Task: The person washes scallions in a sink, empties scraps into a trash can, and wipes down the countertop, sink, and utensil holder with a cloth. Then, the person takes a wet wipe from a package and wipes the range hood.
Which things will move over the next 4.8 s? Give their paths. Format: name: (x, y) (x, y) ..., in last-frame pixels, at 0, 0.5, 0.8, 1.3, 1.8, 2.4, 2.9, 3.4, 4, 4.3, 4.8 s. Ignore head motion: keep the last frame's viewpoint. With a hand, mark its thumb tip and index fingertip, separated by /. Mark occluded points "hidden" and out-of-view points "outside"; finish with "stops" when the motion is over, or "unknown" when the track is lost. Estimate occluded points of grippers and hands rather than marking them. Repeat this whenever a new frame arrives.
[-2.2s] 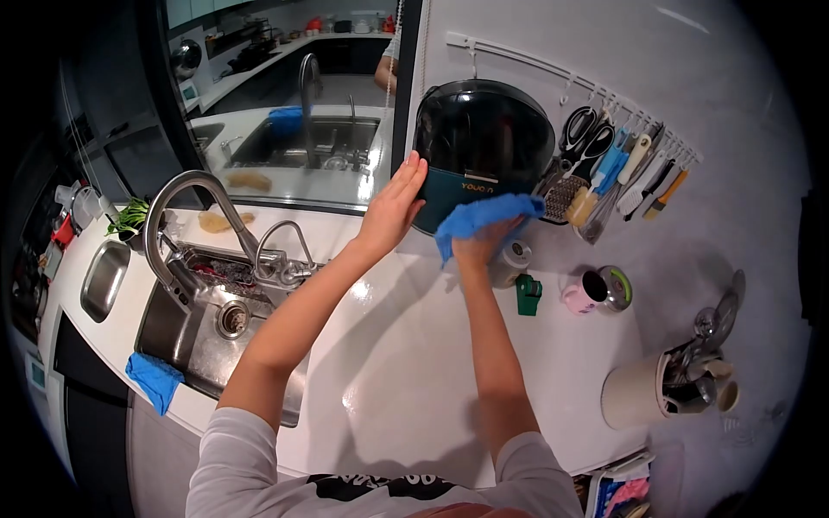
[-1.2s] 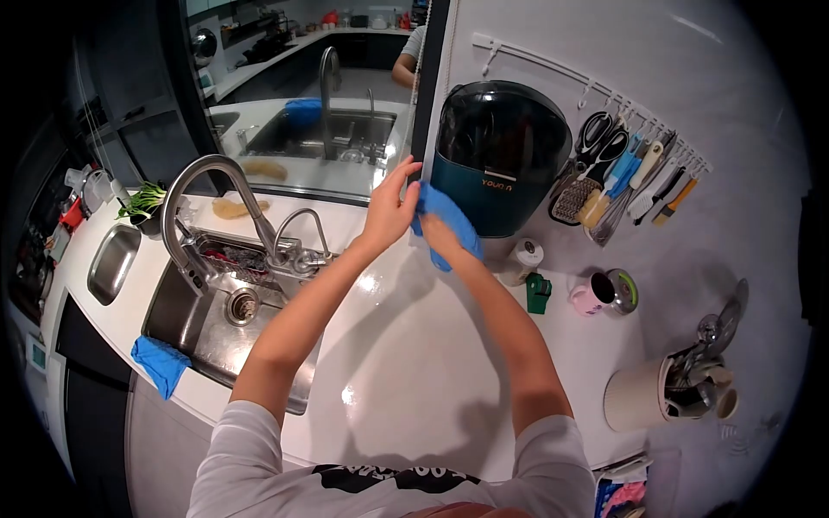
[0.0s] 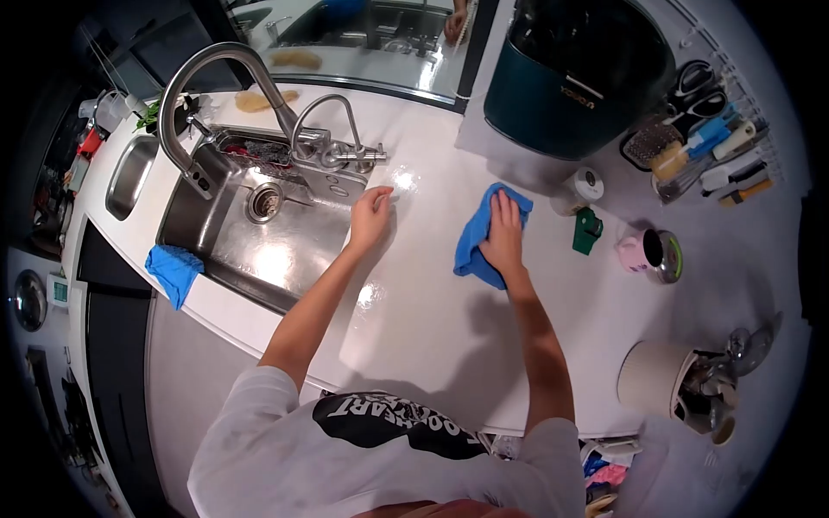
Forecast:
blue cleaning cloth: (491, 236) (405, 258) (386, 354) (582, 390) (453, 345) (329, 382) (216, 323) (214, 341) (149, 292) (131, 269) (112, 245)
left hand: (387, 196)/(388, 189) (341, 226)/(346, 219) (346, 248)/(351, 240) (369, 280)/(367, 264) (370, 285)/(370, 270) (245, 326)/(243, 316) (191, 353)/(187, 344) (174, 360)/(172, 352) (134, 316)/(133, 310) (124, 297)/(123, 291) (99, 286)/(100, 281)
right hand: (481, 230)/(491, 196) (383, 267)/(369, 240) (373, 361)/(354, 334) (583, 386)/(603, 363) (437, 346)/(434, 310) (328, 394)/(299, 371) (208, 324)/(193, 306) (211, 338)/(199, 326) (148, 290)/(139, 283) (130, 271)/(123, 263) (109, 246)/(104, 237)

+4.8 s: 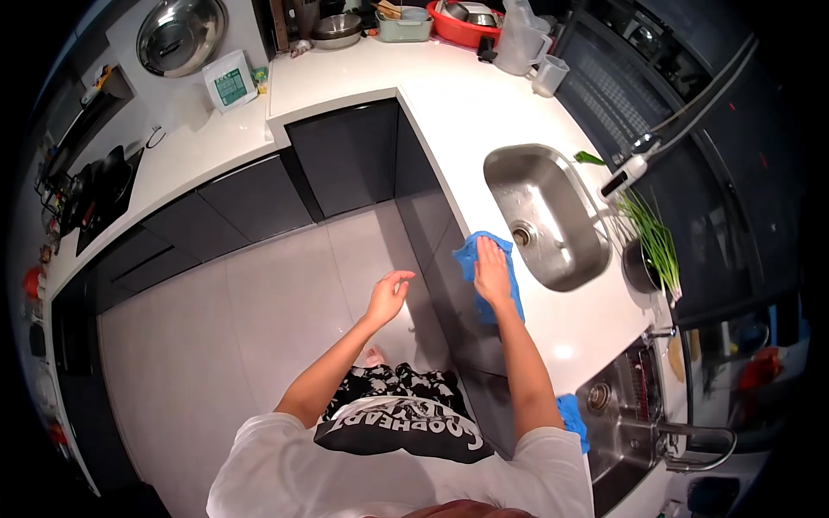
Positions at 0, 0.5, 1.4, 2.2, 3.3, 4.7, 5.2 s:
blue cleaning cloth: (490, 273) (458, 187) (448, 97) (583, 129) (652, 141) (643, 150) (632, 152)
left hand: (406, 283)/(411, 274) (393, 203)/(398, 197) (434, 112)/(430, 98) (566, 145)/(572, 143) (619, 159)/(624, 159) stops
right hand: (478, 262)/(482, 238) (445, 188)/(456, 167) (441, 105)/(449, 98) (598, 172)/(602, 167) (665, 155)/(656, 151) (638, 162)/(650, 167) (616, 178)/(627, 183)

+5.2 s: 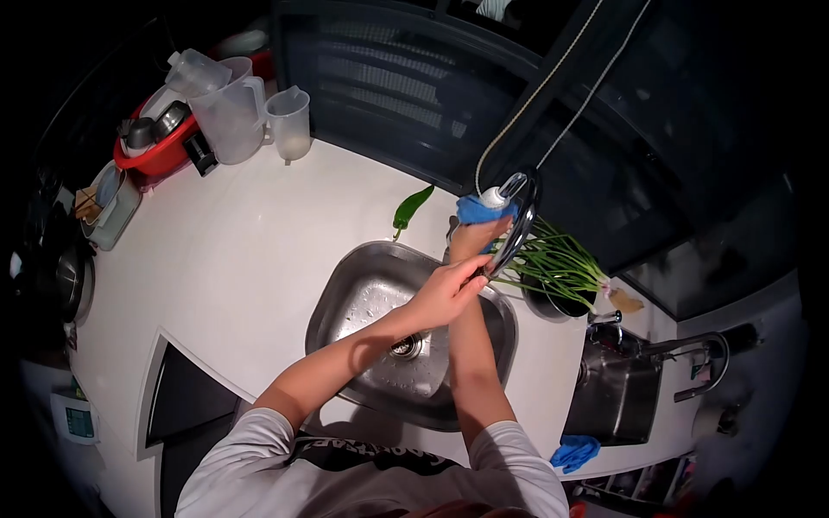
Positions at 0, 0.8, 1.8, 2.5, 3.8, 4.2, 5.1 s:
blue cleaning cloth: (483, 210) (457, 371) (370, 471) (324, 500) hidden hidden hidden
left hand: (483, 283)/(490, 264) (449, 352)/(446, 320) (350, 434)/(347, 428) outside unknown
right hand: (472, 239)/(490, 232) (461, 357)/(451, 333) (444, 456)/(443, 447) (264, 496)/(259, 481) unknown

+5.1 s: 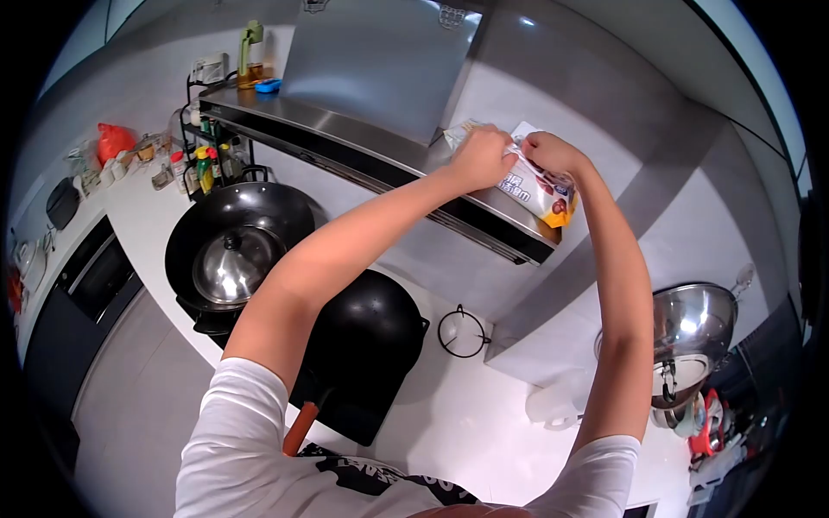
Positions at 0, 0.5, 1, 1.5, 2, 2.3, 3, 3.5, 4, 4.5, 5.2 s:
white wet wipe: hidden hidden hidden (534, 149) (539, 133) (593, 100) (612, 235) (556, 295) (413, 337) (360, 327) (459, 218)
left hand: (514, 157)/(509, 144) (514, 167)/(503, 147) (516, 169)/(506, 147) (518, 168)/(508, 148) (514, 169)/(506, 149) (512, 169)/(505, 151) (535, 110)/(516, 105) (519, 226)/(514, 220) (395, 326)/(404, 324) (352, 305)/(358, 305) (304, 318)/(310, 314)
right hand: (523, 148)/(525, 155) (549, 126)/(543, 134) (519, 152)/(516, 156) (555, 141)/(548, 141) (572, 109)/(567, 107) (653, 90)/(646, 87) (673, 207)/(663, 199) (602, 276)/(591, 273) (443, 331)/(437, 328) (367, 325)/(366, 310) (456, 229)/(445, 210)

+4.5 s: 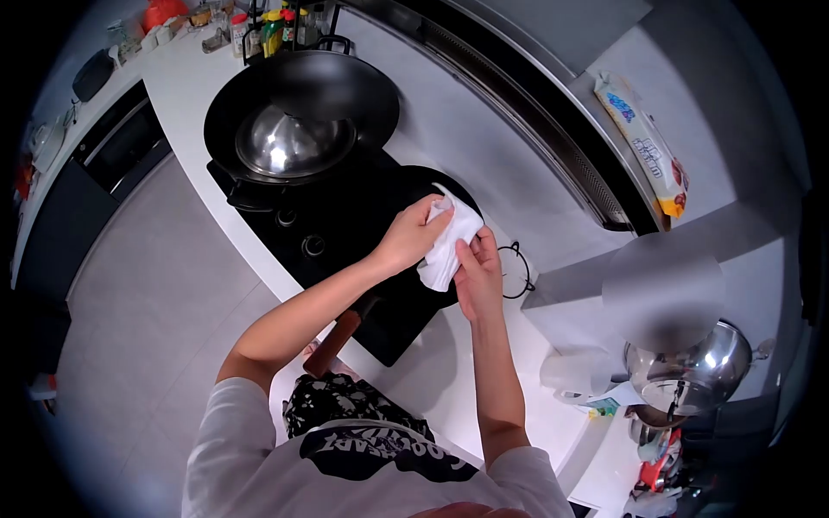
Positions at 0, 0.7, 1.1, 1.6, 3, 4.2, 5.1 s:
white wet wipe: (449, 240) (574, 160) (485, 72) (551, 124) (586, 196) (556, 171) (594, 224)
left hand: (448, 212)/(451, 213) (379, 211)/(385, 208) (368, 205)/(377, 208) (363, 207)/(371, 205) (355, 211)/(363, 210) (374, 192)/(384, 195) (448, 157)/(453, 158)
right hand: (464, 240)/(464, 223) (564, 169)/(563, 146) (474, 87)/(470, 62) (546, 144)/(544, 122) (572, 206)/(572, 190) (551, 194)/(550, 177) (587, 246)/(588, 230)

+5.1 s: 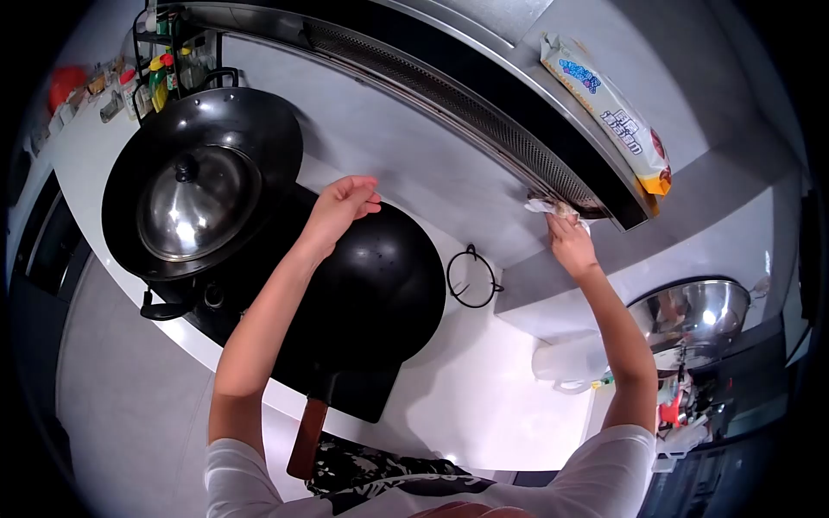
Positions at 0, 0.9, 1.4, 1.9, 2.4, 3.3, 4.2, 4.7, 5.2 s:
white wet wipe: (557, 211) (443, 282) (172, 279) (156, 213) (295, 167) (412, 297) (507, 198) (392, 80) (242, 29)
left hand: (368, 187)/(376, 184) (364, 231)/(407, 252) (148, 273)/(156, 240) (145, 195)/(146, 188) (294, 59)/(297, 36) (477, 161)/(497, 140) (398, 185)/(418, 177) (191, 61)/(202, 55) (178, 73)/(187, 70)
right hand: (554, 238)/(551, 219) (470, 288)/(462, 250) (187, 273)/(171, 250) (157, 217)/(174, 196) (312, 158)/(320, 148) (432, 299)/(436, 289) (502, 216)/(515, 214) (390, 77)/(406, 74) (236, 41)/(237, 24)

